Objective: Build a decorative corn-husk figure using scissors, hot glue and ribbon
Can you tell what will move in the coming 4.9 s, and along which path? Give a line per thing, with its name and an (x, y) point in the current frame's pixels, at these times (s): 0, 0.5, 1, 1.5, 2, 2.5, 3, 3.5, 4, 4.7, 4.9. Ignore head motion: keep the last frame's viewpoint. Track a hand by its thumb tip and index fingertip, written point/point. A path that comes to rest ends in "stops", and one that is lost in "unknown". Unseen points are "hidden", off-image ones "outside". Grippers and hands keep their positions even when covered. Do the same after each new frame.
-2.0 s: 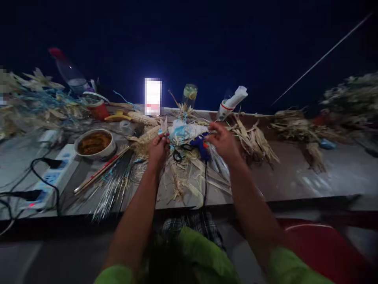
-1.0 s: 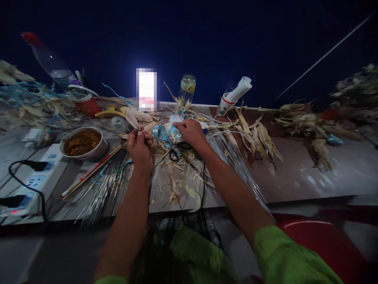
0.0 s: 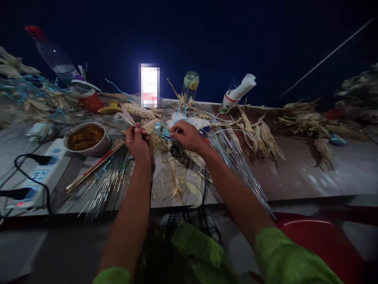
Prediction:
small corn-husk petal figure: (129, 118) (167, 125) (169, 128) (171, 128) (166, 125) (159, 121) (158, 121) (160, 125) (157, 121) stops
narrow corn-husk strip: (174, 136) (186, 125) (175, 133) (175, 136) (176, 139) (176, 135) hidden hidden hidden hidden hidden
left hand: (140, 126)/(138, 126) (172, 134)/(170, 135) (173, 134)/(171, 133) (173, 135)/(170, 133) (170, 132)/(170, 133) (165, 130)/(163, 130) (165, 130)/(161, 131) (166, 132)/(165, 132) (164, 130)/(162, 131) stops
right hand: (172, 133)/(172, 135) (186, 123)/(187, 128) (174, 137)/(176, 138) (175, 139)/(176, 140) (184, 129)/(184, 136) (183, 133)/(182, 141) (198, 121)/(196, 116) (204, 120)/(201, 119) (185, 122)/(182, 116) (200, 156)/(197, 152) (198, 157)/(193, 143)

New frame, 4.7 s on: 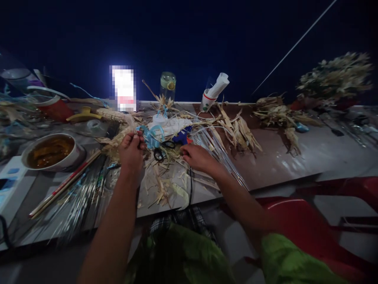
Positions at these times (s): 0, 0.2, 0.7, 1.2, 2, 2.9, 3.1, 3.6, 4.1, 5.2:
small corn-husk petal figure: (132, 125) (133, 126) (137, 127) (138, 126) (139, 128) (149, 133) (154, 135) (133, 128) (117, 126) (130, 126)
black-handled scissors: (158, 151) (158, 151) (158, 151) (158, 151) (158, 151) (158, 151) (158, 151) (158, 151) (154, 150) (151, 148)
long pale corn-husk leaf: hidden hidden (183, 161) (183, 161) (177, 151) (179, 148) (180, 154) (165, 129) (151, 131) (146, 113)
left hand: (142, 134)/(137, 137) (143, 135)/(139, 137) (144, 136)/(141, 137) (145, 136)/(144, 136) (146, 135)/(145, 137) (153, 143)/(153, 143) (157, 146)/(159, 144) (137, 136)/(137, 134) (127, 135)/(128, 134) (136, 137)/(137, 134)
right hand: (183, 157)/(180, 153) (181, 158)/(176, 145) (178, 155)/(177, 145) (179, 117)/(178, 120) (176, 156)/(180, 151) (164, 136)/(162, 114) (163, 144)/(156, 122) (194, 119)/(192, 100) (152, 158)/(153, 152) (156, 152)/(155, 152)

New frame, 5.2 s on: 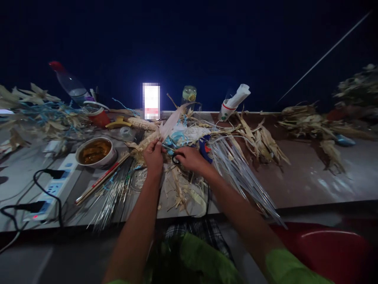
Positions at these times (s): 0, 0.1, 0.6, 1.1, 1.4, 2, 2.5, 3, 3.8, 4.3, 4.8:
small corn-husk petal figure: (157, 132) (157, 131) (154, 130) (151, 129) (152, 130) (154, 131) (153, 131) (152, 130) (160, 133) (170, 135) (168, 133)
black-handled scissors: (173, 152) (173, 152) (176, 155) (176, 155) (176, 155) (176, 155) (174, 153) (180, 149) (183, 142) (189, 132) (201, 130)
long pale corn-husk leaf: (171, 121) (172, 121) (168, 119) (167, 116) (168, 117) (169, 117) (168, 119) (167, 117) (177, 121) (186, 119) (183, 119)
left hand: (161, 142)/(161, 139) (161, 142)/(161, 140) (159, 141)/(158, 138) (158, 141)/(157, 139) (158, 141)/(157, 139) (159, 141)/(159, 139) (159, 141)/(159, 139) (157, 141)/(157, 139) (164, 141)/(164, 140) (174, 144)/(172, 143) (170, 144)/(170, 142)
right hand: (176, 157)/(175, 157) (177, 156)/(178, 156) (178, 147)/(181, 142) (195, 133)/(194, 136) (196, 133)/(195, 130) (179, 151)/(183, 146) (174, 153)/(178, 143) (183, 150)/(182, 147) (181, 149)/(179, 143) (181, 132)/(187, 127) (191, 129)/(194, 126)

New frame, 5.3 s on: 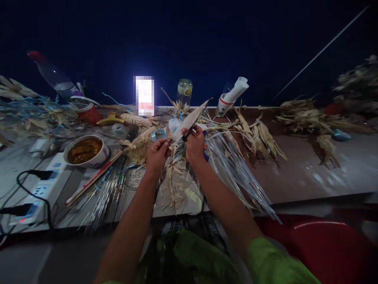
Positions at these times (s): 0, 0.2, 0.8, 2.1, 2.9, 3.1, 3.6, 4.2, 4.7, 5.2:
black-handled scissors: (191, 129) (192, 130) (198, 128) (198, 126) (194, 128) (196, 128) (191, 143) (183, 151) (190, 147) (190, 147)
long pale corn-husk leaf: (190, 120) (193, 120) (195, 120) (196, 118) (192, 117) (187, 116) (187, 116) (188, 124) (191, 127) (191, 128)
left hand: (169, 142)/(169, 140) (169, 142)/(167, 140) (173, 145)/(172, 138) (177, 149)/(176, 143) (175, 147)/(173, 144) (171, 145)/(169, 142) (169, 144)/(167, 142) (166, 143)/(167, 141) stops
right hand: (184, 129)/(190, 126) (186, 128)/(193, 124) (190, 125)/(199, 121) (190, 125)/(199, 121) (186, 126)/(194, 121) (189, 123)/(194, 120) (184, 154)/(188, 148) (179, 158)/(181, 155) (187, 155)/(187, 151) (187, 156)/(187, 152)

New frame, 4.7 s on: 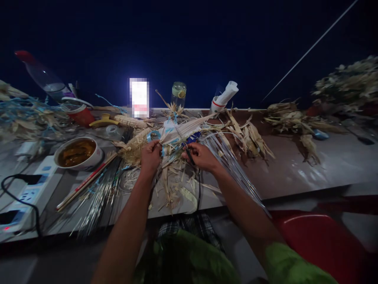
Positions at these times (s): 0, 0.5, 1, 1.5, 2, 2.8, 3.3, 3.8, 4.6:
small corn-husk petal figure: hidden hidden hidden hidden hidden (158, 133) (153, 134) (144, 134) (135, 134)
black-handled scissors: (185, 147) (185, 147) (186, 148) (188, 148) (198, 142) (189, 131) (179, 138) (177, 144) (170, 155)
long pale corn-husk leaf: (186, 129) (186, 129) (185, 130) (184, 131) (180, 134) (175, 139) (167, 145) (160, 147) (156, 149)
left hand: (161, 145)/(162, 143) (161, 145)/(162, 144) (161, 146)/(162, 143) (160, 146)/(162, 144) (161, 146)/(162, 143) (163, 142)/(164, 140) (162, 141)/(157, 147) (151, 140)/(151, 144) (146, 139)/(146, 145)
right hand: (183, 155)/(183, 151) (182, 156)/(182, 153) (184, 156)/(184, 152) (185, 157)/(186, 155) (193, 141)/(191, 140) (182, 136)/(188, 130) (172, 143)/(178, 135) (174, 154)/(175, 144) (169, 164)/(171, 157)

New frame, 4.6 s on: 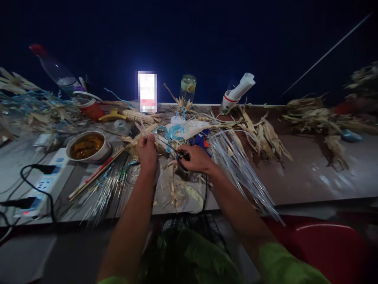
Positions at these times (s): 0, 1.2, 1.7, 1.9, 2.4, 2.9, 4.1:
left hand: (153, 134)/(152, 141) (150, 132)/(151, 141) (145, 132)/(147, 142) (146, 132)/(148, 141) (149, 132)/(150, 140) (149, 131)/(150, 139) (153, 132)/(154, 139)

